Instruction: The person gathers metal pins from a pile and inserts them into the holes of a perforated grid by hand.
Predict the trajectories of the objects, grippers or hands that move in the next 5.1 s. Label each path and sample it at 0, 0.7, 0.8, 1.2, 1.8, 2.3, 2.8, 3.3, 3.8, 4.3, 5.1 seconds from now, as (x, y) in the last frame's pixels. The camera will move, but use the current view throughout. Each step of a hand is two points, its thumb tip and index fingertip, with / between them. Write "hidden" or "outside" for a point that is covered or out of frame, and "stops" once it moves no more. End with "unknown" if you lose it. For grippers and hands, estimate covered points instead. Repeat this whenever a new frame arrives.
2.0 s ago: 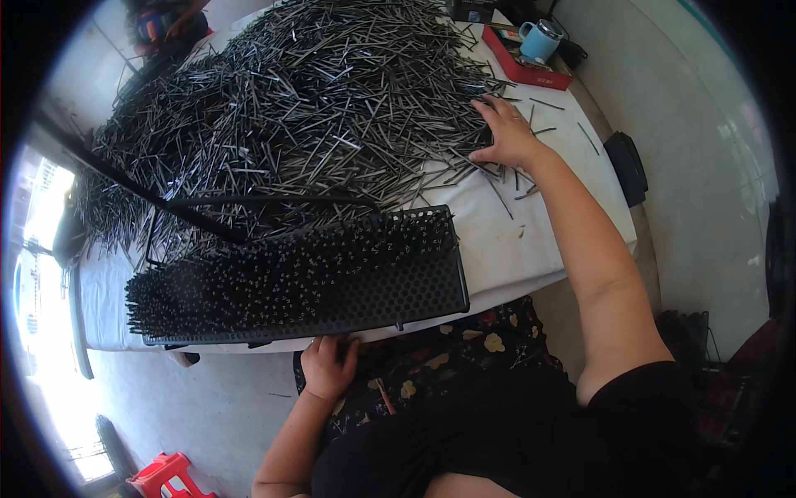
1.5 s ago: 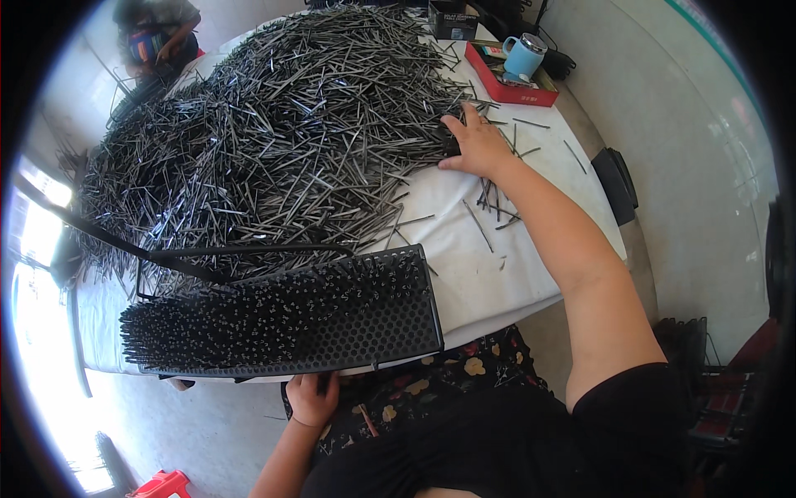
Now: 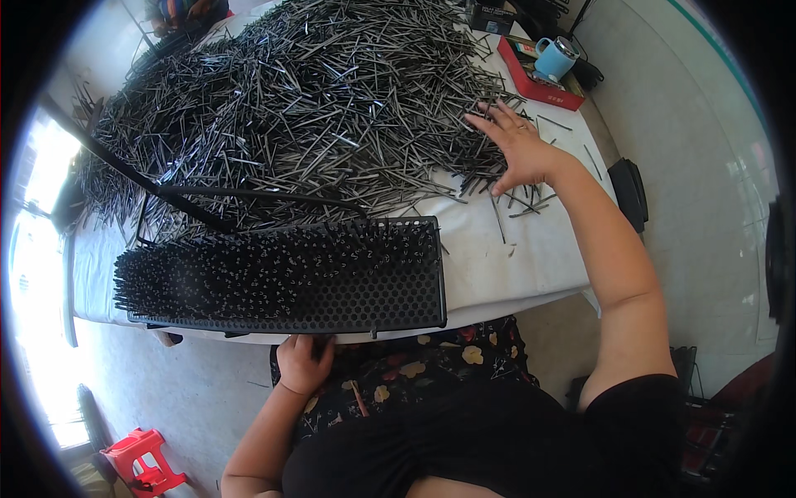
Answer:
bundle of metal pins: hidden (465, 123) (467, 125) (468, 126) (486, 137) (463, 136) (459, 126) (447, 124) (451, 71) (438, 77) (460, 105)
right hand: (500, 189)/(470, 114) (458, 145)/(452, 71) (466, 150)/(459, 77) (468, 148)/(440, 86) (498, 145)/(494, 83) (459, 155)/(456, 112) (468, 134)/(456, 106) (459, 128)/(446, 98) (474, 67)/(454, 43) (469, 79)/(417, 43) (443, 118)/(461, 84)

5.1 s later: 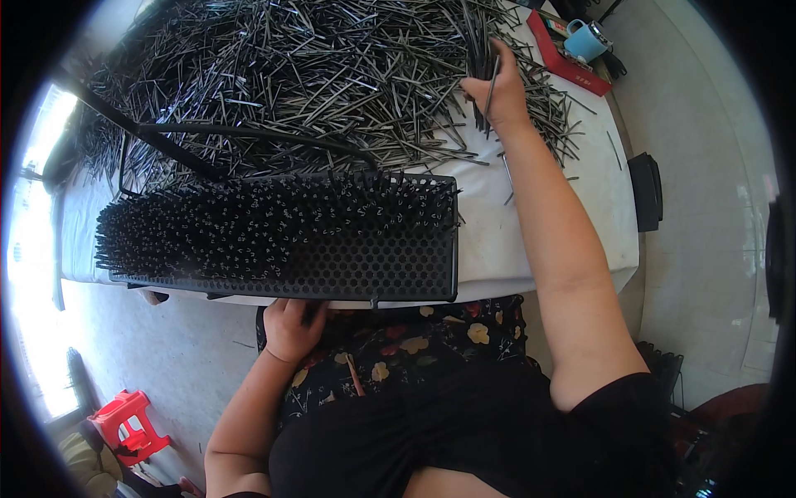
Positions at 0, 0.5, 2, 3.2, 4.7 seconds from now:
bundle of metal pins: (481, 65) (485, 74) (363, 411) (315, 319) (325, 312)
left hand: (321, 301)/(311, 297) (321, 300)/(310, 298) (365, 403)/(410, 340) (356, 348)/(358, 329) (352, 331)/(354, 319)
right hand: (462, 77)/(485, 44) (464, 70)/(487, 49) (370, 428)/(339, 414) (365, 348)/(369, 296) (353, 230)/(343, 204)

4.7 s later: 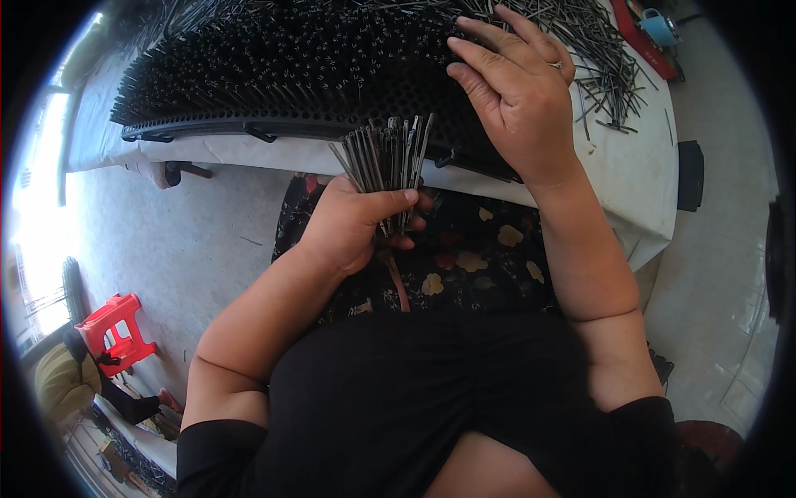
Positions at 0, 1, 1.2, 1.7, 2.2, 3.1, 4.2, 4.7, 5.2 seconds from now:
bundle of metal pins: (386, 168) (383, 165) (386, 163) (391, 162) (390, 156) (408, 165) (390, 155) (402, 165) (419, 177)
small bunch of metal pins: hidden hidden hidden (447, 153) (546, 94) hidden hidden hidden hidden
left hand: (414, 194)/(416, 184) (399, 176)/(419, 168) (405, 186)/(419, 172) (413, 196)/(422, 180) (414, 191)/(420, 179) (436, 200)/(444, 183) (420, 183)/(424, 183) (432, 196)/(433, 193) (450, 211)/(449, 198)
right hand: (460, 69)/(461, 37) (503, 77)/(500, 58) (484, 75)/(478, 54) (474, 143)/(481, 92) (544, 94)/(557, 67) (481, 146)/(476, 106) (532, 89)/(533, 69) (546, 96)/(543, 78) (490, 173)/(486, 148)

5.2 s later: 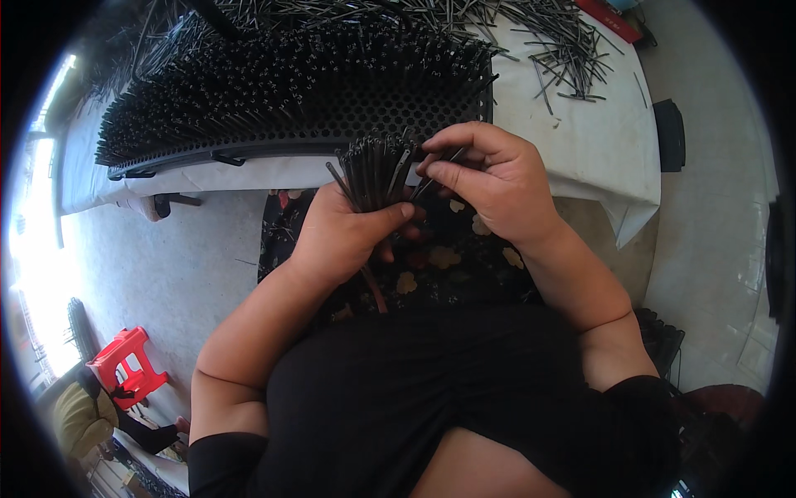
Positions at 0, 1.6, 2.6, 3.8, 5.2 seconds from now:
bundle of metal pins: (374, 178) (356, 174) (307, 172) (312, 173) (329, 164)
small bunch of metal pins: hidden (399, 147) (381, 77) hidden hidden
left hand: (408, 206)/(408, 193) (383, 197)/(389, 184) (337, 190)/(342, 180) (342, 191)/(348, 179) (359, 186)/(367, 179)
right hand: (438, 162)/(431, 139) (409, 131)/(406, 105) (385, 78)/(381, 64) (392, 74)/(383, 60) (439, 84)/(439, 74)

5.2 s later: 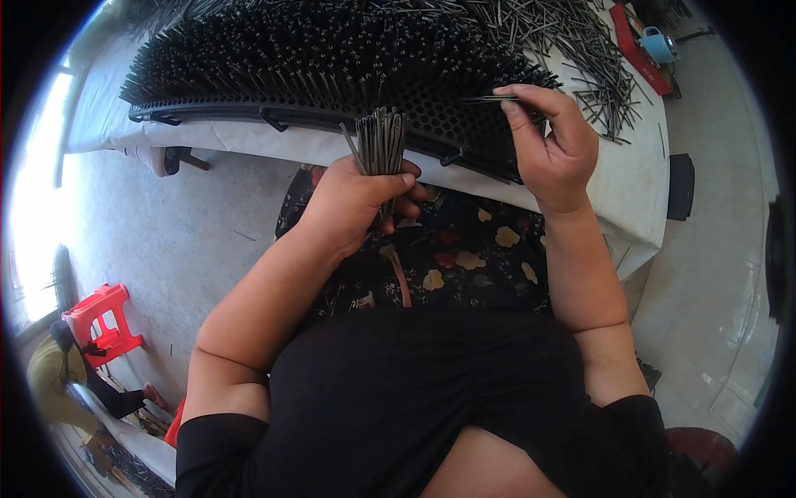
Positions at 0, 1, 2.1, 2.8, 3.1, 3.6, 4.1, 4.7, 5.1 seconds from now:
bundle of metal pins: (379, 149) (390, 139) (398, 152) (406, 158) (405, 156) (423, 161) (427, 165) (408, 163) (407, 162)
small bunch of metal pins: hidden hidden (541, 117) (512, 115) hidden hidden hidden hidden hidden
small bunch of metal pins: hidden hidden hidden hidden hidden hidden (469, 170) (570, 130) (553, 123)
left hand: (407, 177)/(413, 173) (426, 165)/(430, 158) (421, 173)/(427, 171) (426, 177)/(439, 172) (421, 177)/(431, 175) (443, 193)/(452, 181) (448, 196)/(454, 181) (430, 193)/(437, 191) (429, 191)/(433, 188)
right hand: (510, 100)/(515, 92) (483, 143)/(495, 102) (564, 122)/(577, 109) (525, 124)/(531, 110) (502, 90)/(504, 72) (473, 156)/(478, 118) (482, 163)/(478, 138) (605, 135)/(614, 120) (580, 127)/(586, 113)

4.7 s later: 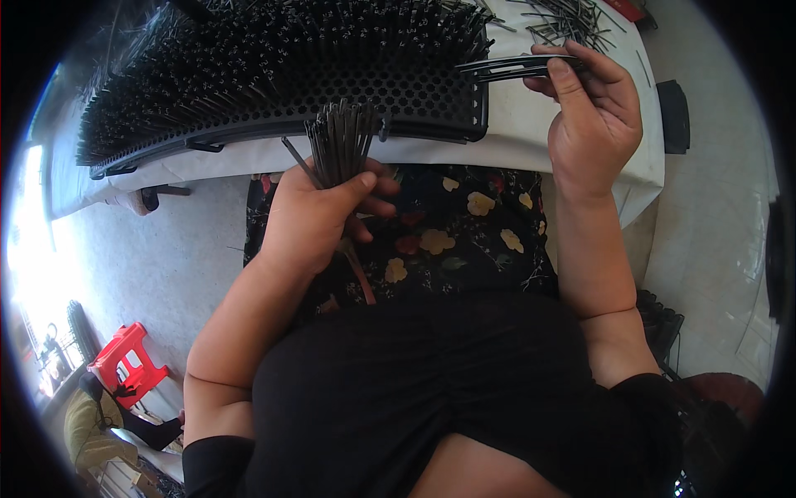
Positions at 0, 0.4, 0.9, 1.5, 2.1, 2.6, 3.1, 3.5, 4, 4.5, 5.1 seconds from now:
bundle of metal pins: (340, 149) (340, 148) (341, 147) (342, 148) (355, 143) (381, 156) (346, 142) (347, 141) (340, 145) (361, 160) (351, 167)
small bunch of metal pins: (516, 66) (494, 63) (488, 66) (456, 55) hidden hidden hidden hidden hidden hidden hidden
small bunch of metal pins: hidden hidden hidden hidden hidden hidden (511, 79) (493, 82) (454, 58) hidden hidden
left hand: (370, 175)/(380, 171) (370, 173)/(377, 168) (370, 173)/(377, 168) (368, 171)/(379, 169) (378, 164)/(385, 159) (410, 181)/(418, 166) (374, 158)/(384, 158) (372, 160)/(388, 152) (361, 163)/(374, 157) (391, 186)/(401, 171) (381, 194)/(393, 176)
right hand: (562, 63)/(569, 43) (530, 60)/(533, 42) (524, 60)/(526, 44) (465, 54)/(450, 37) (481, 75)/(481, 61) (428, 145)/(422, 117) (539, 77)/(545, 60) (514, 84)/(516, 68) (473, 66)/(456, 41) (399, 154)/(384, 101) (420, 126)/(411, 103)

